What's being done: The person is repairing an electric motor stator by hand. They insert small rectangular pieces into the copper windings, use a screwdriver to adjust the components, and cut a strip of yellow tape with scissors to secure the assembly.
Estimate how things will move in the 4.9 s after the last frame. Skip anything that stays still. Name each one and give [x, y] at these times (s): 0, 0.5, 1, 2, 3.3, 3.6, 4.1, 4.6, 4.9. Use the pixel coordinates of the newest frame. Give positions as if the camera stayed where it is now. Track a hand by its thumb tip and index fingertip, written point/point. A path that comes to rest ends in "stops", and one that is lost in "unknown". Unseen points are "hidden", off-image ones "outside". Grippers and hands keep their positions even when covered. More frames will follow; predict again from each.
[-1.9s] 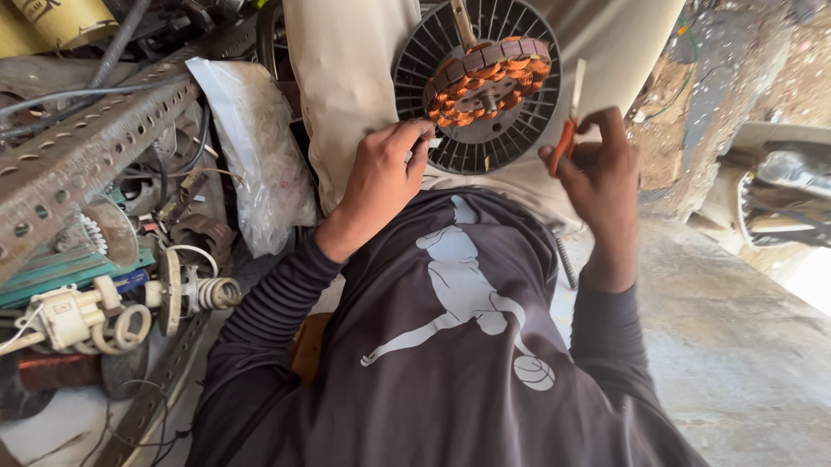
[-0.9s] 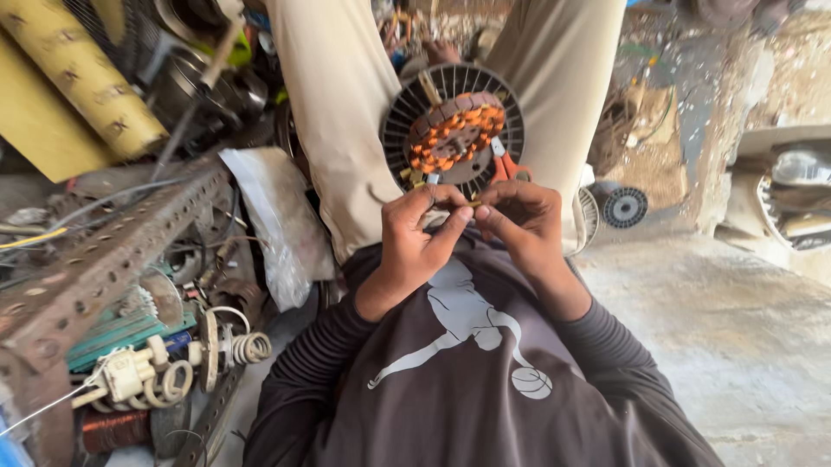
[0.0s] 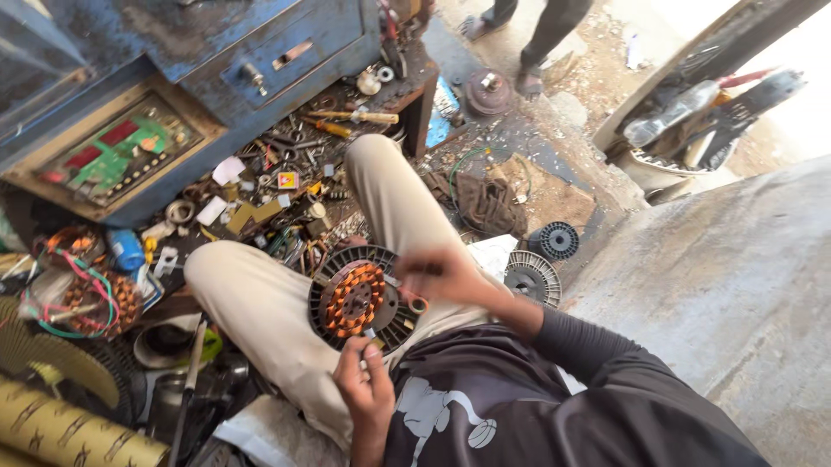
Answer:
folded banknotes: hidden outside [560, 32] [542, 111] [365, 334] stops
small yellow insulation piece: [362, 362] [353, 351] [256, 392] hidden hidden hidden hidden hidden hidden
left hand: [370, 344]/[373, 344] [347, 351]/[353, 354] [251, 395]/[269, 392] [276, 338]/[271, 331] [333, 460]/[314, 456] [353, 453]/[338, 443] [358, 464]/[343, 460] [302, 464]/outside [318, 455]/[307, 455]
right hand: [411, 282]/[402, 275] [570, 39]/[561, 31] [558, 31]/[561, 20] [541, 116]/[542, 96] [374, 322]/[358, 313] [349, 449]/[328, 459] outside outside outside

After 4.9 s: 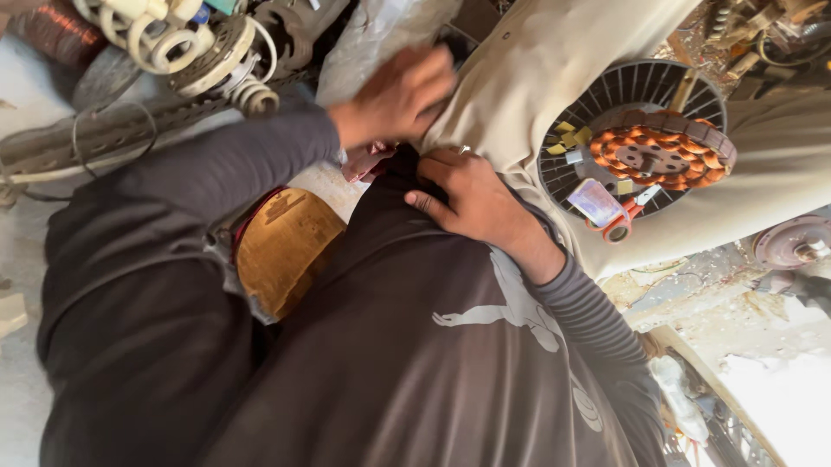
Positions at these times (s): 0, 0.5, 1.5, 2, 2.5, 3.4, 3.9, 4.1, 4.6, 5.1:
folded banknotes: [595, 204] [595, 204] [613, 209] [611, 207] [600, 222] [565, 150] [447, 94] [448, 100] [463, 112] hidden
left hand: [443, 96]/[446, 82] [473, 107]/[480, 82] [632, 249]/[661, 229] [604, 237]/[619, 234] [616, 240]/[636, 229] [570, 161]/[580, 148] [445, 113]/[443, 98] [447, 114]/[446, 97] [474, 130]/[473, 122] [485, 117]/[497, 94]
right hand: [407, 198]/[423, 179] [435, 182]/[445, 173] [811, 352]/[814, 346] unknown

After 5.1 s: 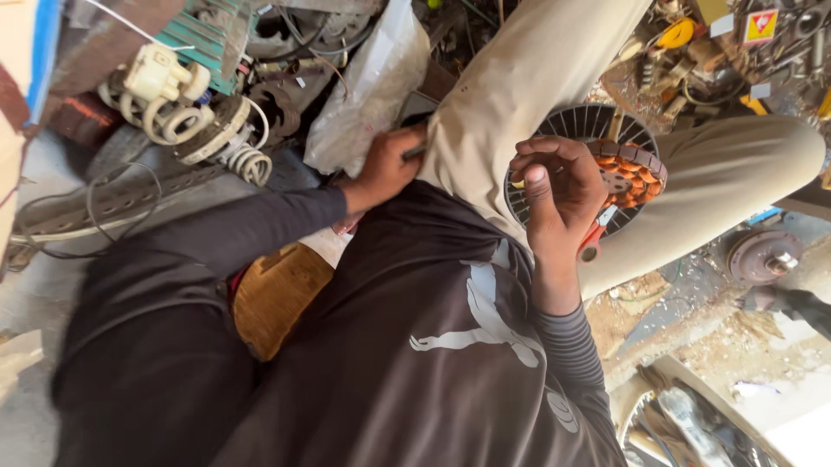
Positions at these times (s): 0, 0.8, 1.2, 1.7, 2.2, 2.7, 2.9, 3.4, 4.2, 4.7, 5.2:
left hand: [424, 147]/[431, 127] [426, 143]/[429, 131] [424, 182]/[439, 142] [413, 158]/[422, 156] [418, 136]/[421, 115] [411, 147]/[416, 132] [411, 161]/[425, 136] [381, 191]/[378, 185] outside outside [591, 210]/[581, 231]
right hand: [532, 162]/[533, 146] [528, 154]/[506, 133] [474, 145]/[462, 127] [422, 130]/[416, 121] [421, 116]/[433, 85] [429, 80]/[421, 67] [416, 81]/[426, 64] [426, 80]/[439, 62] [610, 236]/[624, 225] [590, 230]/[595, 228] [602, 243]/[614, 246]

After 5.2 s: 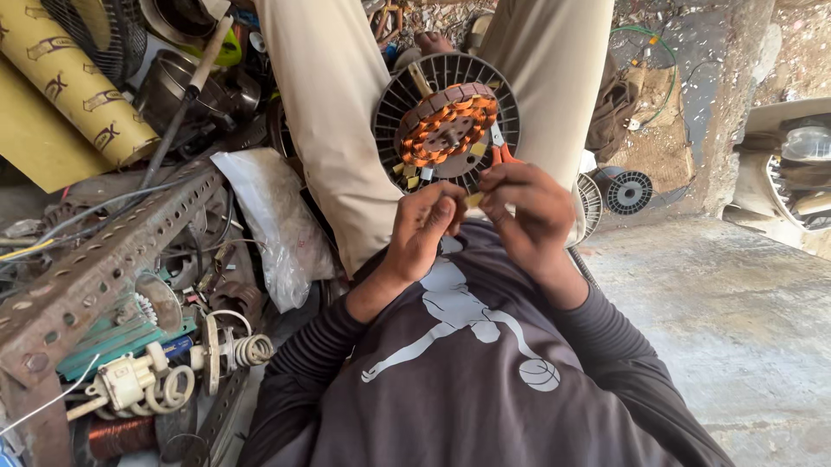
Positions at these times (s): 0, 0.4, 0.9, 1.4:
small yellow insulation piece: [474, 200] [475, 200] [477, 209] [475, 219]
left hand: [446, 200]/[465, 209] [467, 204]/[461, 208] [471, 207]/[469, 208] [472, 220]/[467, 220]
right hand: [484, 204]/[491, 200] [482, 210]/[484, 195] [490, 205]/[485, 201] [482, 221]/[483, 217]

